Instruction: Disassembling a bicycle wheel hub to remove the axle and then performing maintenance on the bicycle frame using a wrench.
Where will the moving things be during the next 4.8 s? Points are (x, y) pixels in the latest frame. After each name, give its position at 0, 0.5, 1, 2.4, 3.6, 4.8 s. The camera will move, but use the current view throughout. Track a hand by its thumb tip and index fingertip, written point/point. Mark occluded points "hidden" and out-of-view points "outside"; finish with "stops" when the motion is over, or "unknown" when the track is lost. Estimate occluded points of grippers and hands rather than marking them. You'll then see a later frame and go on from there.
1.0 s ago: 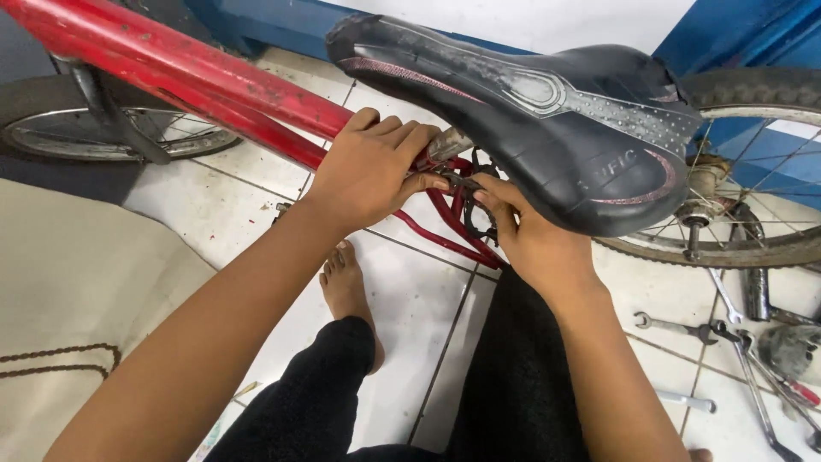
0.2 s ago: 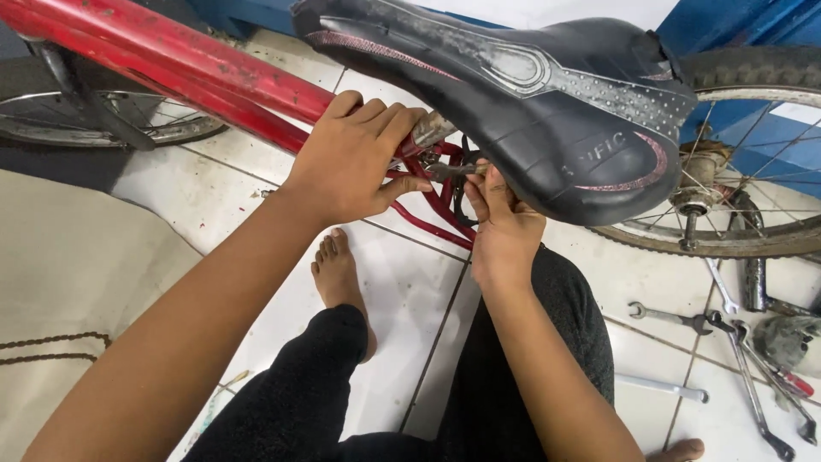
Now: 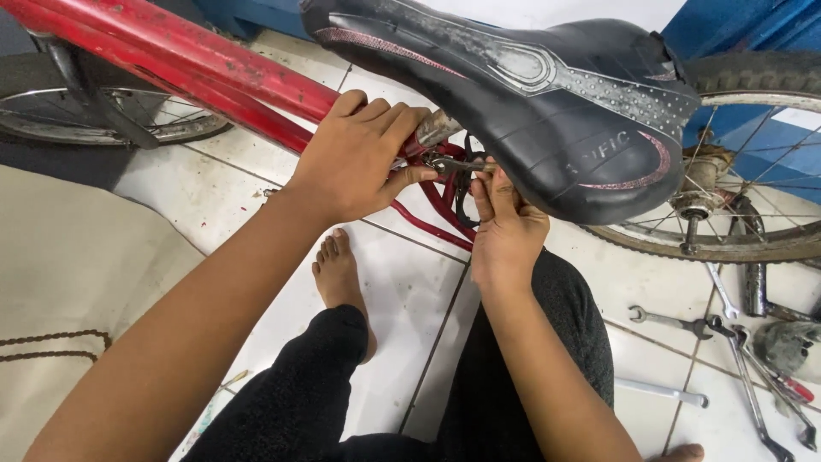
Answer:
dark double open-ended wrench: (480, 167) (482, 165) (484, 212) (452, 252) (479, 203) (483, 175)
left hand: (435, 171)/(420, 122) (438, 170)/(414, 122) (419, 165)/(418, 120) (442, 197)/(428, 109) (431, 172)/(418, 125) (429, 164)/(416, 129)
right hand: (502, 170)/(501, 162) (498, 167)/(494, 161) (493, 190)/(489, 206) (463, 261)/(476, 256) (480, 205)/(471, 182) (491, 169)/(504, 162)

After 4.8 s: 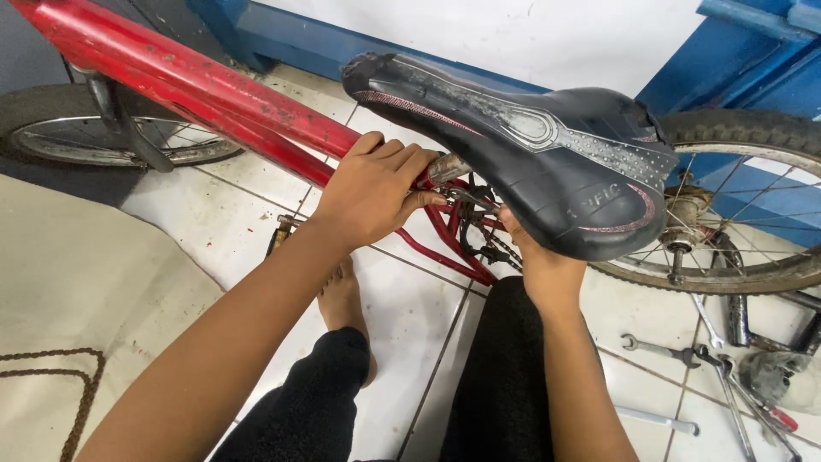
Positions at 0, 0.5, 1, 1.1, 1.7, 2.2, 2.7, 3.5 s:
right hand: (502, 203)/(513, 197) (503, 198)/(522, 194) (488, 195)/(511, 186) (485, 193)/(508, 184) (493, 184)/(516, 177) (491, 199)/(498, 197) (488, 212)/(495, 205) (496, 214)/(497, 210)

